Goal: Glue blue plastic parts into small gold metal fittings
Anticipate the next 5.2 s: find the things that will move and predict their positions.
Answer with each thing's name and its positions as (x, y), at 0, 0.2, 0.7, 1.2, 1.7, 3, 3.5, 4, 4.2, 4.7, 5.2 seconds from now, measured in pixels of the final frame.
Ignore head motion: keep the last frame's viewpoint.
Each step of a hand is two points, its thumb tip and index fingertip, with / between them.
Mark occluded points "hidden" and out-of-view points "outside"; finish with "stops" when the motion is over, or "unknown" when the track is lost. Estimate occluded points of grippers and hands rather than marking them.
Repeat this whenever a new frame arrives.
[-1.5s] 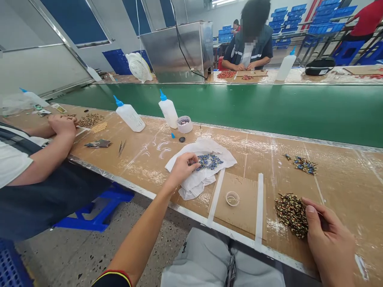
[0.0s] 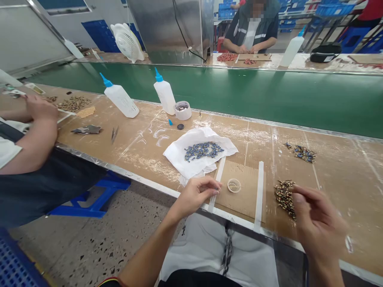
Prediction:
small blue plastic part: (220, 189) (224, 196) (228, 198) (224, 197) (223, 197) (232, 196) stops
thin wooden glue stick: (234, 186) (234, 186) (232, 184) (230, 183) (229, 181) (240, 196) (238, 196) (235, 183) stops
left hand: (219, 192)/(220, 191) (225, 197)/(226, 196) (228, 200)/(229, 201) (224, 196)/(223, 197) (223, 197)/(222, 198) (233, 200)/(234, 199) (233, 200)/(234, 200) (230, 199)/(232, 200) stops
right hand: (291, 195)/(289, 185) (250, 193)/(248, 186) (230, 189)/(228, 193) (233, 183)/(232, 185) (230, 177)/(227, 180) (249, 194)/(248, 194) (244, 198)/(243, 196) (242, 185)/(240, 181) (269, 195)/(268, 189) (320, 223)/(318, 217) (311, 218)/(310, 219)

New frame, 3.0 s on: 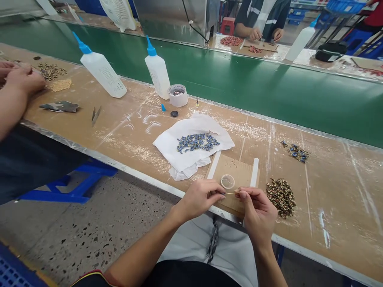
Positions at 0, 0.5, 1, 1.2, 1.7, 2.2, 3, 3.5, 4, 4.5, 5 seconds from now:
small blue plastic part: (224, 193) (224, 194) (222, 194) (221, 193) (222, 192) (223, 194) (237, 207) (238, 209) (236, 207) stops
thin wooden glue stick: (233, 193) (230, 194) (229, 180) stops
small gold metal fitting: hidden hidden hidden hidden (298, 215) (294, 214) (280, 209) (244, 211) (242, 208) (247, 208) (241, 206)
left hand: (225, 197)/(226, 196) (225, 197)/(226, 197) (222, 196)/(224, 197) (220, 193)/(222, 195) (221, 192)/(223, 194) (222, 195)/(223, 197) (234, 209)/(238, 208) (236, 210)/(239, 213) (234, 208)/(237, 211) stops
right hand: (242, 192)/(240, 192) (236, 195)/(235, 194) (236, 182)/(235, 178) (263, 194)/(262, 189) (306, 223)/(304, 216) (298, 217)/(296, 217) (285, 218)/(281, 209) (249, 216)/(248, 209) (251, 212)/(249, 206) (248, 209)/(248, 207) (243, 208)/(243, 205)

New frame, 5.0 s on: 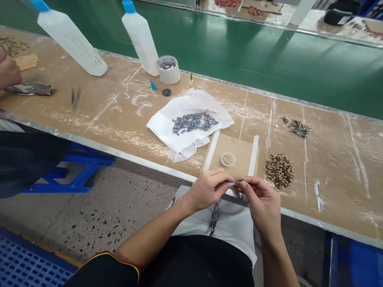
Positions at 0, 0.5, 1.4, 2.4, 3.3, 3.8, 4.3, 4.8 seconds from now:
small blue plastic part: (234, 183) (233, 185) (234, 189) (243, 192) (293, 150) hidden hidden hidden
small gold metal fitting: (239, 182) (237, 184) (237, 187) (246, 191) (291, 148) hidden hidden hidden
small blue plastic part: hidden hidden hidden hidden hidden (190, 126) (200, 145) (213, 173)
left hand: (232, 183)/(234, 185) (232, 182)/(232, 187) (232, 186)/(232, 191) (242, 189)/(238, 196) (204, 148)/(207, 149) (190, 129)/(192, 129) (199, 147)/(202, 145) (213, 174)/(217, 173)
right hand: (241, 183)/(241, 180) (238, 187)/(237, 187) (240, 192)/(237, 184) (245, 196)/(244, 195) (291, 154)/(290, 155) (310, 163)/(311, 160) (273, 181)/(274, 173) (230, 166)/(225, 165)

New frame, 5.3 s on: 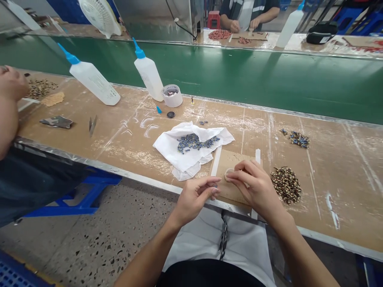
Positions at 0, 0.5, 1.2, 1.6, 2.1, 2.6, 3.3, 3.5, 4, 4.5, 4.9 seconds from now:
thin wooden glue stick: (232, 175) (231, 175) (240, 191) (238, 191) (243, 174) (233, 174) stops
small blue plastic part: (218, 186) (222, 191) (231, 192) (231, 192) (230, 193) (230, 190) (245, 200) (242, 194) (241, 194) (244, 196) (242, 197)
small gold metal fitting: hidden hidden hidden hidden hidden (303, 198) (273, 198) (274, 186) hidden hidden hidden
small gold metal fitting: hidden hidden hidden hidden hidden hidden hidden hidden (288, 181) (259, 197) (246, 196)
left hand: (219, 188)/(222, 182) (222, 190)/(225, 194) (230, 192)/(233, 196) (229, 191)/(232, 196) (229, 193)/(229, 196) (228, 194)/(227, 197) (240, 198)/(243, 199) (238, 194)/(241, 195) (237, 194)/(239, 196) (240, 196)/(242, 197) (240, 194)/(240, 201)
right hand: (231, 176)/(227, 177) (235, 173)/(233, 177) (251, 189)/(250, 189) (246, 191)/(245, 190) (252, 175)/(249, 175) (303, 200)/(300, 197) (274, 202)/(277, 199) (273, 189)/(273, 189) (290, 184)/(286, 180) (261, 199)/(261, 195) (248, 199)/(246, 195)

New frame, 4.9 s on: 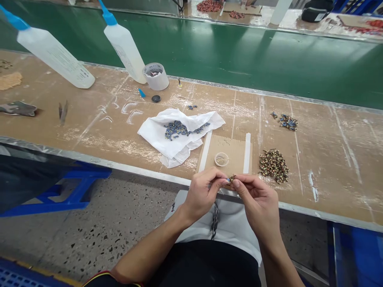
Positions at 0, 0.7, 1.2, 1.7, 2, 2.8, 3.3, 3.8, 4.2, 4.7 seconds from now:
small blue plastic part: (228, 180) (220, 182) (223, 191) (238, 200) (236, 199) (294, 138) (304, 128) stops
small gold metal fitting: (232, 179) (223, 181) (226, 191) (242, 200) (238, 200) (291, 137) (306, 129) stops
small blue plastic part: hidden hidden hidden hidden hidden hidden (178, 128) (196, 164) (206, 171) (218, 178)
left hand: (227, 178)/(228, 185) (220, 181)/(220, 189) (226, 188)/(222, 194) (234, 195)/(234, 199) (228, 192)/(228, 201) (180, 138)/(183, 138) (177, 131)/(180, 131) (193, 164)/(198, 167) (206, 171)/(208, 174) (216, 179)/(223, 178)
right hand: (235, 182)/(234, 179) (227, 184)/(229, 191) (231, 195)/(228, 184) (240, 197)/(241, 198) (236, 199)/(239, 206) (290, 140)/(291, 143) (308, 144)/(314, 137) (243, 167)/(240, 163) (229, 162)/(225, 163) (222, 153)/(220, 156)

